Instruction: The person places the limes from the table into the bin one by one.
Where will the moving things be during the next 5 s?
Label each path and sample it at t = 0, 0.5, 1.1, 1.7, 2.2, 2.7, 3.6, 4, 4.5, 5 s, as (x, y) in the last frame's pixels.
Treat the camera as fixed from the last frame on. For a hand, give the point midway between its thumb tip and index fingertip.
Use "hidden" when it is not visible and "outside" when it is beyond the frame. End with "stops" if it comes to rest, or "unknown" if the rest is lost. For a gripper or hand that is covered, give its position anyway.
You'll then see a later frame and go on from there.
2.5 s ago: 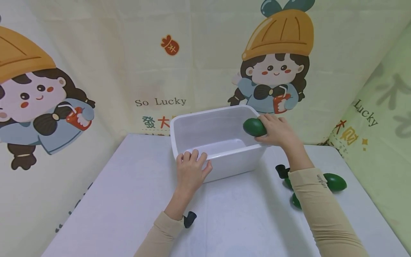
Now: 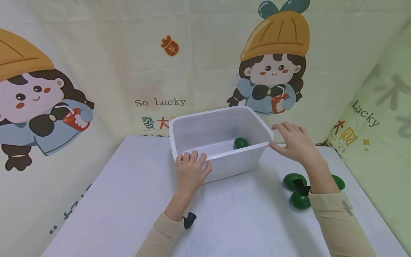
right hand: (273, 138) (280, 144) (289, 154) (296, 162) (303, 167) (307, 173) (312, 184) (314, 190) (314, 196) (312, 200)

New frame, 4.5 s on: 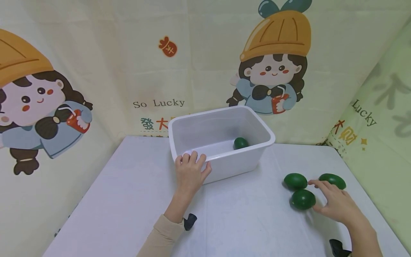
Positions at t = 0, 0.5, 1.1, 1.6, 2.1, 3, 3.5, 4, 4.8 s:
right hand: (314, 198) (312, 202) (309, 203) (308, 204) (307, 204) (307, 204) (307, 204) (307, 204) (307, 200)

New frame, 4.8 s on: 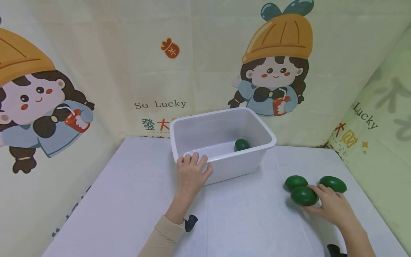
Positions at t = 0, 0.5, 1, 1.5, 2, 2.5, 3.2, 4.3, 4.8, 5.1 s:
green lime: (304, 196) (303, 193) (302, 188) (300, 186) (298, 182) (294, 175) (288, 168) (277, 154) (269, 149) (266, 147)
right hand: (308, 202) (308, 197) (308, 194) (305, 190) (303, 186) (299, 179) (294, 172) (281, 157) (273, 152) (269, 150)

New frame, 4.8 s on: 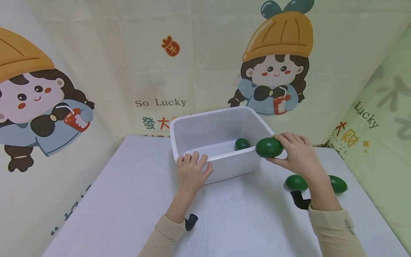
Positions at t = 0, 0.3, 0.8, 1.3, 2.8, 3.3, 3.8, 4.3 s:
green lime: (269, 148) (266, 146) (259, 144) (253, 142) (237, 126) (234, 126) (233, 131) hidden
right hand: (273, 150) (269, 149) (262, 146) (255, 144) (237, 137) (234, 137) stops

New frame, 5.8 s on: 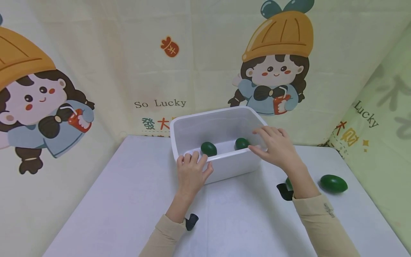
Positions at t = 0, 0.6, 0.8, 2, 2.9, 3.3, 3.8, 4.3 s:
right hand: (253, 141) (268, 147) (272, 149) (289, 162) (297, 170) (299, 174) (299, 179) (300, 184)

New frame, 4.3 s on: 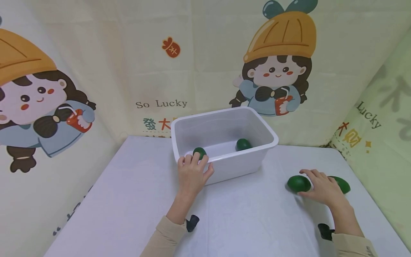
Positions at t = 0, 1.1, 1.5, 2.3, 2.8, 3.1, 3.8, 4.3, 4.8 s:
green lime: (299, 183) (299, 184) (299, 184) (299, 184) (298, 183) (298, 183) (299, 177) (301, 172) (300, 167)
right hand: (301, 185) (303, 188) (303, 188) (303, 188) (303, 188) (303, 187) (305, 181) (306, 176) (306, 171)

